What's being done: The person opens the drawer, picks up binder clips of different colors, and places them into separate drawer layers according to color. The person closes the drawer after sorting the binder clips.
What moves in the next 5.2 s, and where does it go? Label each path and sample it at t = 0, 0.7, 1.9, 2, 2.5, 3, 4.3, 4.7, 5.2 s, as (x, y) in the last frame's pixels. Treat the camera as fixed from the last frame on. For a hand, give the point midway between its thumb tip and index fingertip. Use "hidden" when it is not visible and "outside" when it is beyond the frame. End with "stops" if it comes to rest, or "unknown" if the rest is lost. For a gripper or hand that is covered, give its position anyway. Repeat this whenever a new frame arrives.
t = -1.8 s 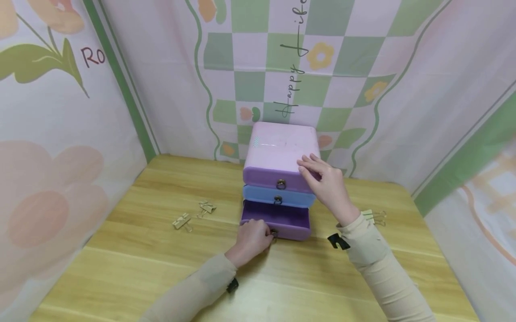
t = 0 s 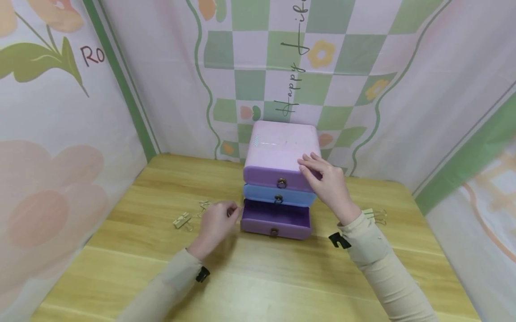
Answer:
gold binder clip: (205, 206) (205, 206) (208, 205) (209, 205) (208, 208) (210, 204) (235, 202) (245, 205) (257, 207)
left hand: (251, 210) (224, 202) (213, 204) (213, 204) (213, 201) (216, 196) (242, 193) (253, 196) (265, 197)

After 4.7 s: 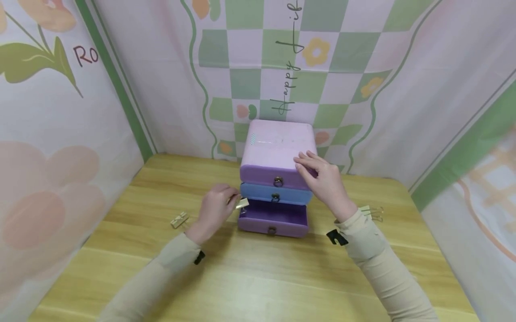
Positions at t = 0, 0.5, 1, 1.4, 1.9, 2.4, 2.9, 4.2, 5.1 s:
gold binder clip: (242, 204) (253, 206) (259, 209) (262, 211) (263, 214) stops
left hand: (249, 195) (262, 196) (269, 200) (271, 202) (271, 207) (267, 208) (268, 208) (258, 206) (217, 205)

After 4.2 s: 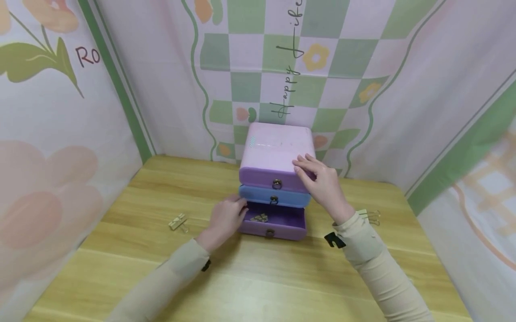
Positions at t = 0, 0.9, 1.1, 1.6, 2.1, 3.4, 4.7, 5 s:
gold binder clip: (177, 222) hidden hidden hidden hidden (179, 222) (209, 209) (223, 207)
left hand: (257, 207) (216, 206) (209, 208) (201, 215) (196, 219) (185, 218) (216, 204) (229, 201)

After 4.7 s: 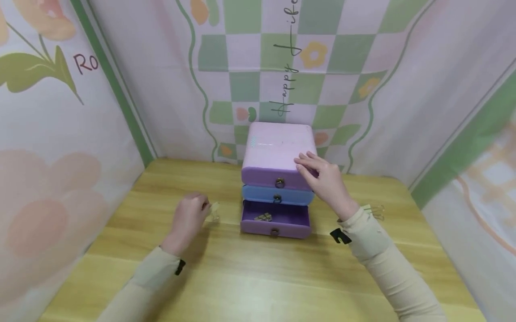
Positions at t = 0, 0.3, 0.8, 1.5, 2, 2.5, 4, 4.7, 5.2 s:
gold binder clip: (213, 210) (227, 208) (246, 205) (265, 208) (277, 209) (283, 212) (286, 217) (287, 220) (287, 221)
left hand: (220, 205) (233, 202) (253, 199) (272, 202) (284, 203) (292, 205) (293, 210) (297, 213) (297, 215)

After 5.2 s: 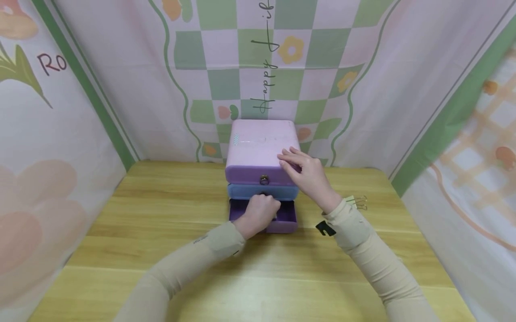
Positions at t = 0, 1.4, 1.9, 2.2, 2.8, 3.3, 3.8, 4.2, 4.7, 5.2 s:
left hand: (283, 210) (269, 190) (254, 166) stops
right hand: (290, 159) (289, 158) (297, 157) (317, 155) (342, 168) (355, 182) (361, 204) (361, 216) stops

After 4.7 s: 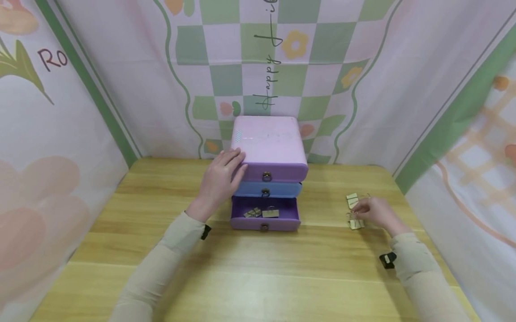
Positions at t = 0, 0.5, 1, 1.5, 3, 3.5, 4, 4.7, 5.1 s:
gold binder clip: (356, 223) (353, 220) (349, 215) (340, 210) (296, 207) (289, 211) stops
right hand: (363, 214) (363, 212) (360, 207) (352, 202) (308, 202) (299, 204) (297, 205) (295, 210) (296, 212)

